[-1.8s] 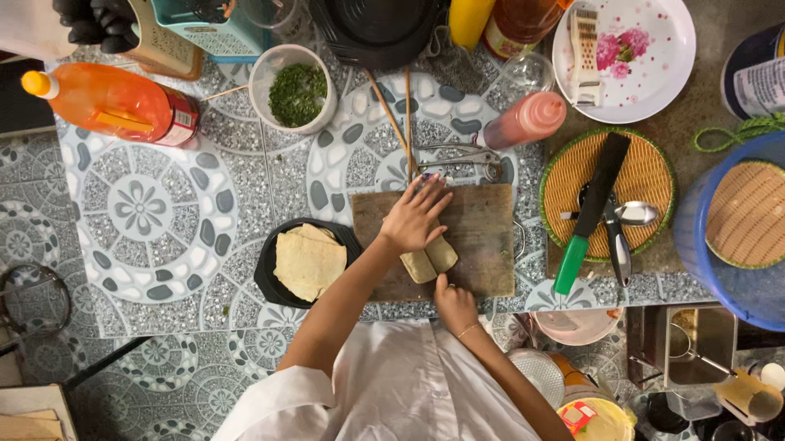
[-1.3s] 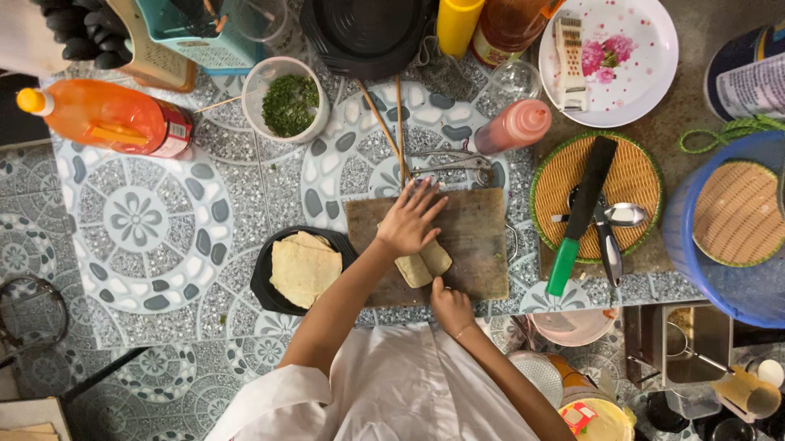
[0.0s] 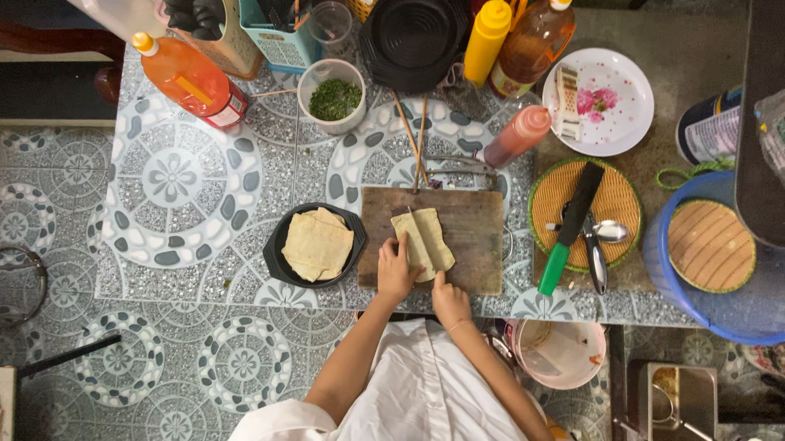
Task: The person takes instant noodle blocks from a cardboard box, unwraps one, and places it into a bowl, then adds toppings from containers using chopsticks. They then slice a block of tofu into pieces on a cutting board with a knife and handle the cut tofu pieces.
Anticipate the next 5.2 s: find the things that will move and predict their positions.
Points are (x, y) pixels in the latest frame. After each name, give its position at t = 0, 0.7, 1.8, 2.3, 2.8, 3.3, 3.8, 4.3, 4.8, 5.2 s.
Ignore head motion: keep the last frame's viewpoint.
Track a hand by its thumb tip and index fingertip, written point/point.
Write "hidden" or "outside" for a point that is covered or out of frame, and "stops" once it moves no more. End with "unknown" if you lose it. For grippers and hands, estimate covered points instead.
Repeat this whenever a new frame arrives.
long steel knife: (424, 249) (447, 289) (474, 277) (479, 282) (429, 256) (433, 267) (430, 268) (471, 271) (429, 249) (425, 248)
flat beige tofu sheet: (423, 244) (424, 245) (428, 243) (434, 237) (302, 254) stops
flat beige tofu sheet: (316, 246) (316, 246) (316, 246) (316, 246) (316, 246) (336, 243) (335, 242) (427, 235) (421, 245) (425, 247)
left hand: (423, 268)/(404, 228) (411, 240)/(400, 236) (427, 236)/(420, 233) (436, 223)/(430, 225) (303, 245)/(295, 245) (340, 238)/(344, 221) (343, 234)/(343, 229) (418, 222)/(417, 223) (401, 243)/(392, 235) (402, 227)/(396, 205)
right hand: (435, 281)/(438, 273) (459, 329)/(469, 326) (471, 303)/(477, 304) (480, 316)/(487, 318) (441, 288)/(448, 287) (439, 302)/(446, 303) (434, 304)/(441, 305) (462, 306)/(469, 308) (436, 284)/(443, 282) (432, 282)/(440, 276)

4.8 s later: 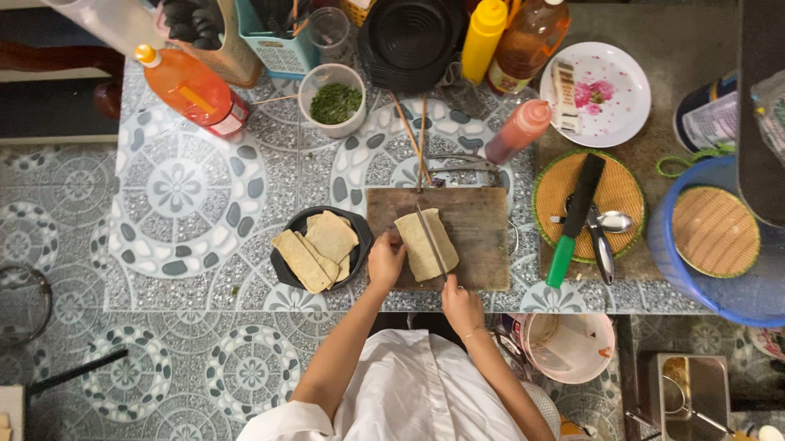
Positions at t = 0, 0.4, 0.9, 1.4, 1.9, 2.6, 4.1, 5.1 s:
long steel knife: (434, 249) (430, 248) (431, 252) (435, 264) (436, 263) (430, 247) (490, 273) (435, 254)
flat beige tofu sheet: (427, 244) (432, 246) (432, 246) (432, 246) (432, 246) (426, 243) (438, 237) (314, 254)
left hand: (406, 243)/(396, 237) (407, 227)/(400, 206) (418, 198)/(412, 172) (460, 231)/(464, 195) (456, 232)/(460, 201) (396, 230)/(391, 222) (436, 230)/(413, 228) (324, 235)/(316, 223)
right hand: (443, 283)/(450, 281) (439, 281)/(446, 275) (437, 279)/(444, 274) (435, 280)/(440, 274) (435, 279)/(439, 271) (436, 278)/(443, 269) (487, 307)/(493, 311) (443, 290)/(451, 288)

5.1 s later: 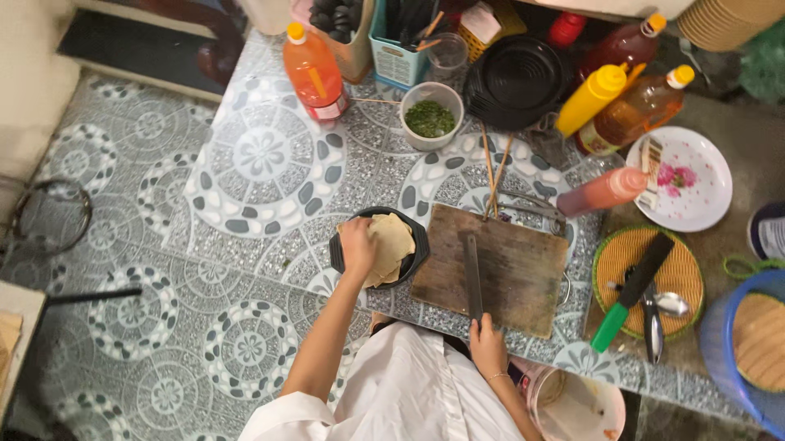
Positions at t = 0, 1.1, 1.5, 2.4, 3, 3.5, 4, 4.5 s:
long steel knife: (473, 284) (489, 294) (515, 311) (478, 280) (483, 294) (476, 299) (472, 275) (476, 275)
flat beige tofu sheet: (394, 239) (466, 216) (486, 277) (498, 280) (498, 280) (498, 280) (486, 275) (482, 277)
left hand: (376, 236)/(372, 221) (453, 226)/(448, 213) (463, 253)/(463, 237) (450, 271)/(459, 249) (518, 287)/(529, 258) (510, 283)/(517, 256) (453, 251)/(445, 235) (455, 272)/(451, 268)
right hand: (474, 322)/(481, 321) (479, 328)/(485, 332) (503, 343)/(510, 346) (475, 317)/(483, 315) (479, 316)/(484, 314) (478, 319)/(480, 315) (474, 316)/(480, 309) (477, 306)/(484, 301)

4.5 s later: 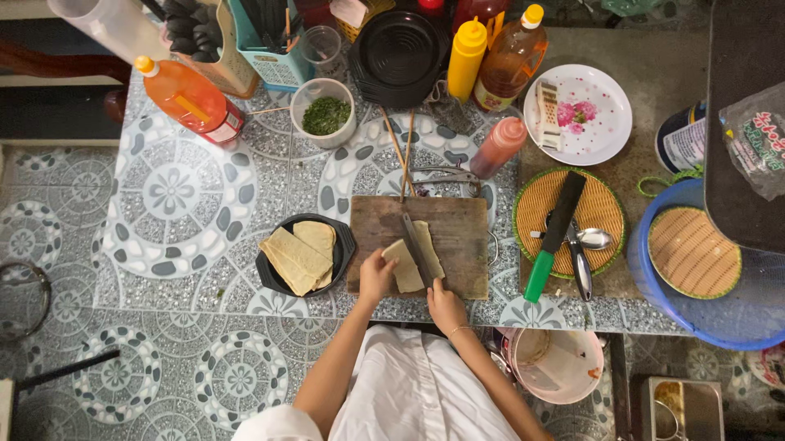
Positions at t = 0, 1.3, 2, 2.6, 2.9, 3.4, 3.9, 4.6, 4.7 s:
long steel knife: (420, 256) (458, 259) (437, 266) (429, 267) (440, 269) (473, 284) (425, 253) (424, 254) (426, 266)
flat beige tofu sheet: (411, 258) (390, 253) (308, 269) (298, 258) stops
flat beige tofu sheet: (315, 235) (315, 235) (315, 235) (315, 240) (317, 217) (418, 252) stops
left hand: (398, 259)/(394, 255) (396, 246)/(387, 237) (329, 235)/(331, 226) (329, 237)/(329, 233) (336, 216)/(332, 215) (417, 222)/(421, 214) (407, 273)/(402, 239) (398, 261)/(400, 233) (416, 252)/(423, 228)
right hand: (427, 286)/(434, 279) (461, 293)/(467, 292) (438, 300)/(445, 300) (430, 302)/(437, 303) (438, 305)/(445, 304) (468, 319)/(475, 319) (430, 293)/(436, 292) (427, 290)/(434, 288) (427, 293)/(434, 285)

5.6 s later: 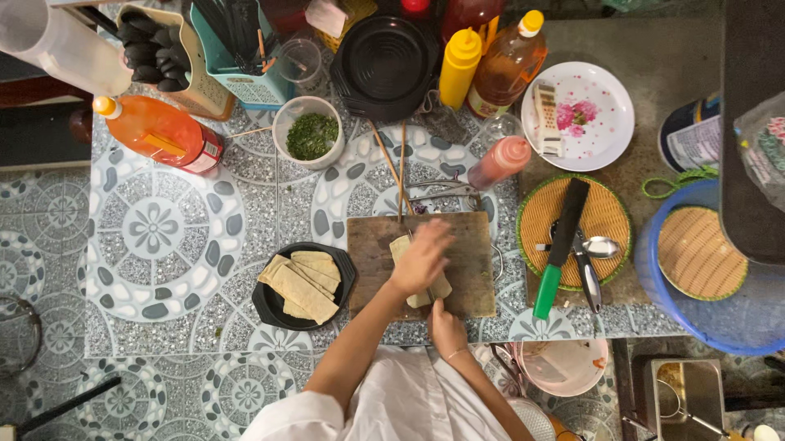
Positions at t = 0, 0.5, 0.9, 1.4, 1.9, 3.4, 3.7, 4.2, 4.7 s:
long steel knife: (428, 288) (422, 263) (429, 281) (441, 295) (480, 296) (436, 283) (431, 285) (436, 287) (472, 292)
flat beige tofu sheet: (423, 279) (421, 268) (421, 273) (373, 281) (433, 271) (298, 298) (291, 291) stops
flat beige tofu sheet: (318, 265) (318, 265) (318, 265) (318, 265) (318, 265) (318, 265) (319, 272) (299, 258) (422, 277)
left hand: (446, 258)/(450, 234) (406, 251)/(399, 248) (398, 246)/(393, 248) (366, 248)/(372, 249) (431, 244)/(417, 240) (330, 247)/(331, 240) (329, 252)/(330, 249) (322, 236)/(316, 228) (415, 241)/(416, 232)
right hand: (430, 309)/(437, 294) (433, 305)/(438, 287) (442, 327)/(449, 319) (457, 337)/(464, 327) (481, 335)/(488, 332) (440, 323)/(446, 323) (436, 323)/(442, 321) (441, 322)/(448, 319) (469, 327)/(476, 327)

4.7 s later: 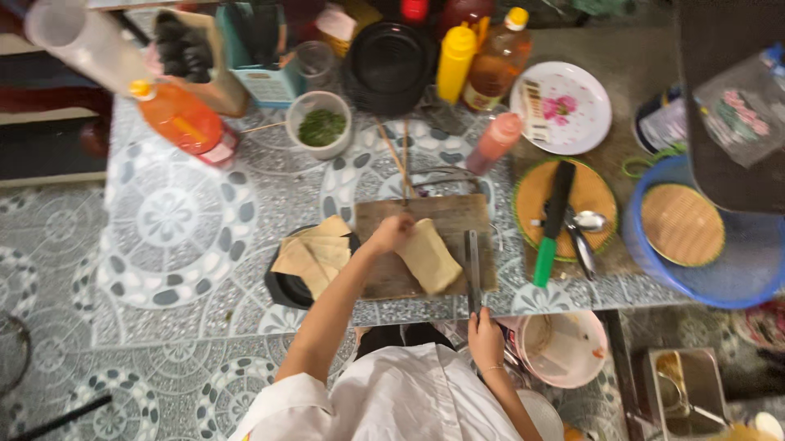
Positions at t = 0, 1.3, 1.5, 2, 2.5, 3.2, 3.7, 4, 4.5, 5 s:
long steel knife: (473, 279) (442, 268) (443, 269) (442, 269) (429, 253) (482, 297) (480, 255) (448, 230) (441, 230) (455, 250)
flat beige tofu sheet: (428, 255) (432, 269) (432, 269) (432, 269) (424, 255) (429, 252) (437, 251) (418, 260) (331, 259) (333, 264)
left hand: (418, 228)/(419, 221) (453, 245)/(452, 212) (458, 246)/(457, 216) (455, 245)/(454, 217) (408, 252)/(393, 242) (418, 241)/(414, 238) (424, 233)/(413, 225) (407, 256)/(399, 251) (319, 251)/(311, 244) (307, 255)/(309, 234)
right hand: (473, 313)/(479, 314) (449, 290)/(452, 280) (449, 293)/(451, 283) (450, 293)/(450, 283) (446, 287)/(451, 282) (498, 335)/(503, 333) (492, 292)/(498, 290) (475, 266)/(473, 247) (458, 262)/(461, 253) (356, 300)/(356, 290)

